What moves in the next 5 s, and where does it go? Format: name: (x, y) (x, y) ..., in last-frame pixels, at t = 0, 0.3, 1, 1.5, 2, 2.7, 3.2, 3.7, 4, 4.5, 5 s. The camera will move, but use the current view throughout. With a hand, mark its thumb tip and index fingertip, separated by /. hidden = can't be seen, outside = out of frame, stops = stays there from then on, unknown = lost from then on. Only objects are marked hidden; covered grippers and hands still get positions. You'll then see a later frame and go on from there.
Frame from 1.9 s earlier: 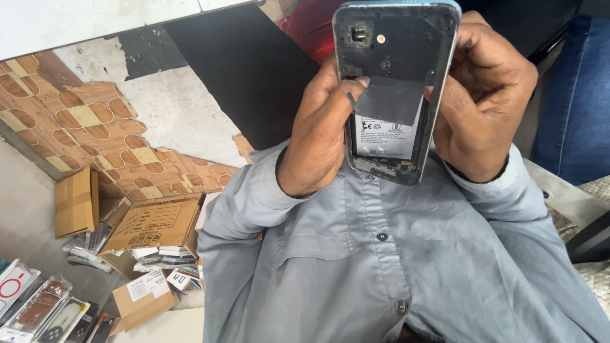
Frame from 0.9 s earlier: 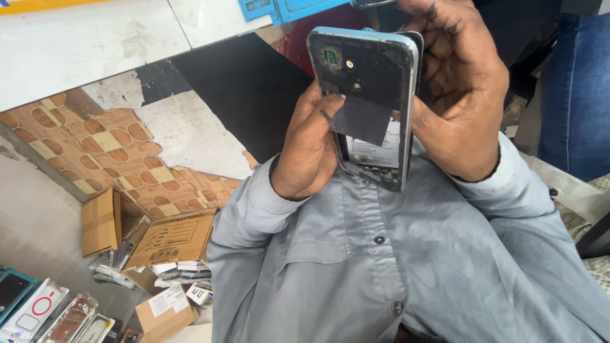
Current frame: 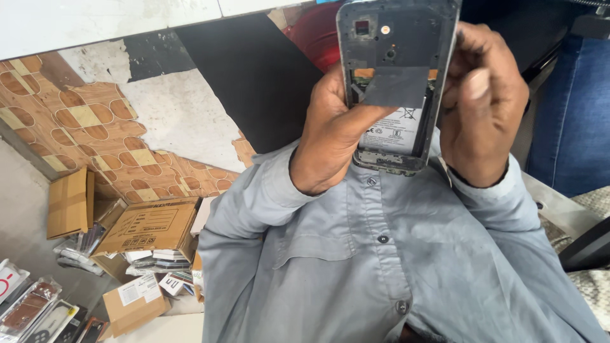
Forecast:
smartphone with exposed battery: (396, 86) (387, 83) (381, 86) (379, 85) (378, 86) (372, 92) (374, 87) (374, 84) (374, 84) (385, 72) (380, 46)
left hand: (394, 100)/(393, 77) (388, 94)/(385, 71) (382, 101)/(378, 80) (380, 98)/(377, 79) (380, 101)/(378, 80) (381, 108)/(378, 85) (376, 99)/(373, 79) (377, 97)/(376, 78) (377, 99)/(376, 79) (357, 104)/(369, 42) (311, 69)/(347, 10)
right hand: (473, 82)/(445, 40) (437, 107)/(444, 53) (418, 115)/(419, 87) (419, 117)/(418, 87) (417, 117)/(418, 90) (411, 122)/(412, 93) (413, 117)/(412, 92) (414, 114)/(413, 89) (413, 115)/(413, 90) (401, 121)/(474, 40) (370, 133)/(459, 66)

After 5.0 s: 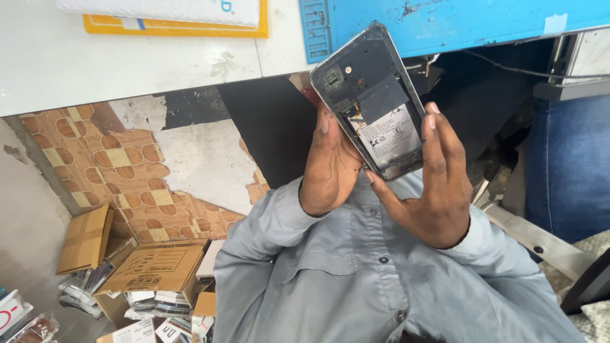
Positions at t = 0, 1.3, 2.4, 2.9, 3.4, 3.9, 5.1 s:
smartphone with exposed battery: (374, 103) (365, 103) (415, 53) outside outside (442, 15) (453, 9)
left hand: (322, 117)/(350, 78) (300, 97)/(337, 68) outside (363, 4)/outside outside (379, 23)/outside (378, 27)/outside
right hand: (370, 170)/(431, 116) (425, 143)/(400, 125) (481, 87)/(476, 53) (523, 19)/outside outside outside (509, 31)/outside

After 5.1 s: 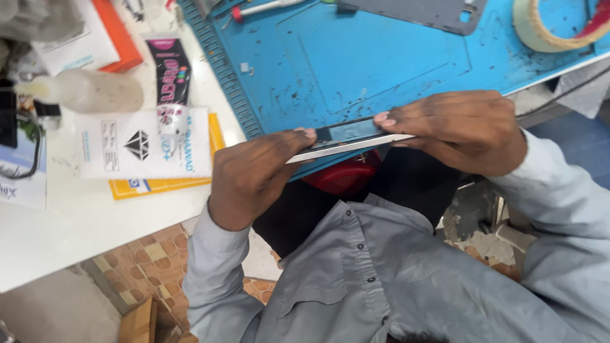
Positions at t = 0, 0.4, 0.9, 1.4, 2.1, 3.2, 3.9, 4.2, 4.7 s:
smartphone with exposed battery: (349, 141) (348, 141) (351, 150) (360, 152) (357, 155) (367, 100) (347, 87) (355, 99) (356, 112)
left hand: (305, 158)/(306, 136) (297, 155)/(308, 136) (335, 171)/(340, 150) (338, 180)/(349, 155) (334, 174)/(354, 148) (374, 98)/(367, 60) (325, 104)/(319, 69) (325, 117)/(318, 95) (326, 134)/(330, 97)
right hand: (395, 142)/(386, 121) (410, 171)/(373, 118) (375, 192)/(337, 102) (376, 194)/(355, 101) (374, 196)/(353, 103) (420, 79)/(339, 95) (424, 95)/(418, 66) (410, 97)/(408, 75) (403, 110)/(399, 94)

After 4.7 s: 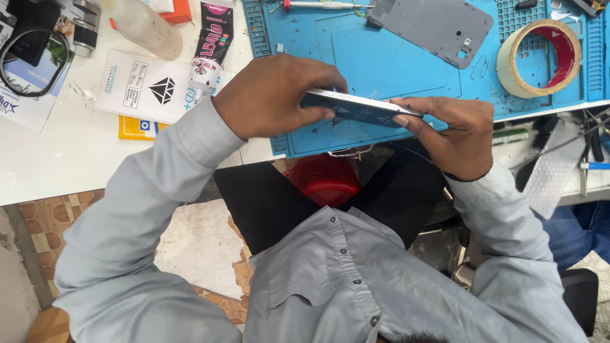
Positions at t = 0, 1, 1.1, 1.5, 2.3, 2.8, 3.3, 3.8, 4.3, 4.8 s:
smartphone with exposed battery: (360, 108) (372, 122) (373, 118) (359, 87) (376, 130) (355, 89) (329, 118) (350, 100) (389, 114) (401, 124)
left hand: (332, 119)/(342, 89) (334, 121)/(348, 102) (333, 119)/(344, 100) (328, 100)/(324, 75) (348, 125)/(357, 115) (316, 111)/(286, 44) (291, 132)/(319, 47) (350, 140)/(336, 52) (389, 99)/(366, 60) (400, 116)/(384, 69)
right hand: (399, 116)/(398, 101) (401, 135)/(408, 100) (400, 134)/(410, 98) (401, 107)/(407, 73) (426, 90)/(376, 87) (381, 122)/(357, 95) (352, 150)/(347, 102) (387, 148)/(342, 118) (443, 110)/(363, 115) (454, 119)/(370, 119)

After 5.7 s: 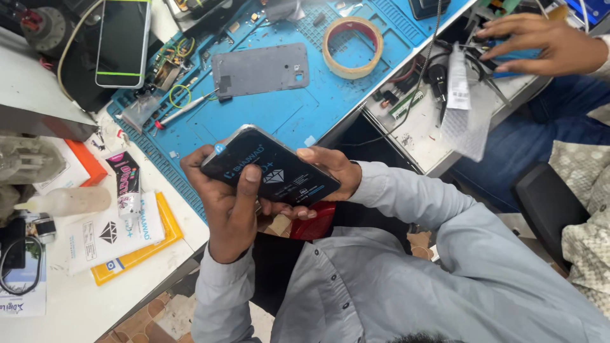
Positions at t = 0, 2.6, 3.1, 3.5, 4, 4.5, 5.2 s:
smartphone with exposed battery: (271, 171) (224, 196) (222, 176) (225, 174) (225, 179) (232, 182) (220, 185)
braided charging cable: (416, 93) (391, 136) (400, 134) (392, 148) (414, 181) (418, 212) (416, 202)
left hand: (254, 168)/(220, 149) (193, 197)/(184, 178) (183, 168)/(194, 155) (187, 164)/(200, 152) (187, 168)/(200, 155) (190, 175)/(205, 161) (172, 192)/(173, 172)
right hand: (304, 145)/(269, 194) (451, 24)/(454, 29) (418, 103)/(416, 103) (312, 232)/(307, 242) (343, 235)/(306, 232) (286, 224)/(286, 214) (287, 212)/(287, 209)

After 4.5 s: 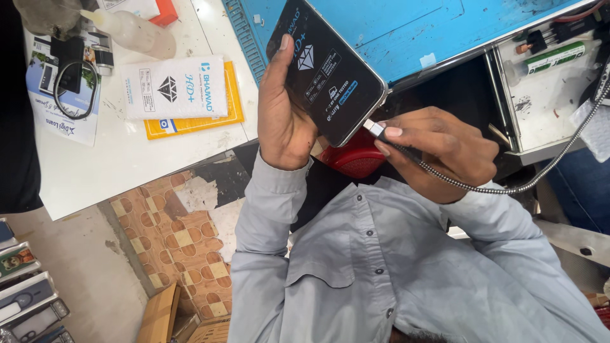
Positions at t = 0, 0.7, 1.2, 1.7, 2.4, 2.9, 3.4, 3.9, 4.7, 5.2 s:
smartphone with exposed battery: (324, 71) (313, 69) (316, 52) (346, 61) (328, 51) (329, 50) (345, 51) (348, 54) (347, 70) (348, 68)
braided charging cable: (529, 185) (529, 173) (567, 25) stops
left hand: (284, 43)/(302, 33) (261, 54)/(264, 31) (277, 38)/(274, 11) (323, 40)/(320, 15) (298, 28)/(295, 8) (297, 27)/(294, 6) (301, 41)/(309, 11) (322, 42)/(326, 22) (323, 54)/(331, 38) (323, 49)/(336, 35)
right hand: (375, 141)/(392, 126) (381, 128)/(394, 122) (340, 178)/(335, 166) (383, 69)/(374, 38) (338, 70)/(341, 70) (341, 65)/(342, 74) (363, 70)/(356, 77) (375, 62)/(359, 72) (387, 46)/(334, 77) (393, 41)/(332, 75)

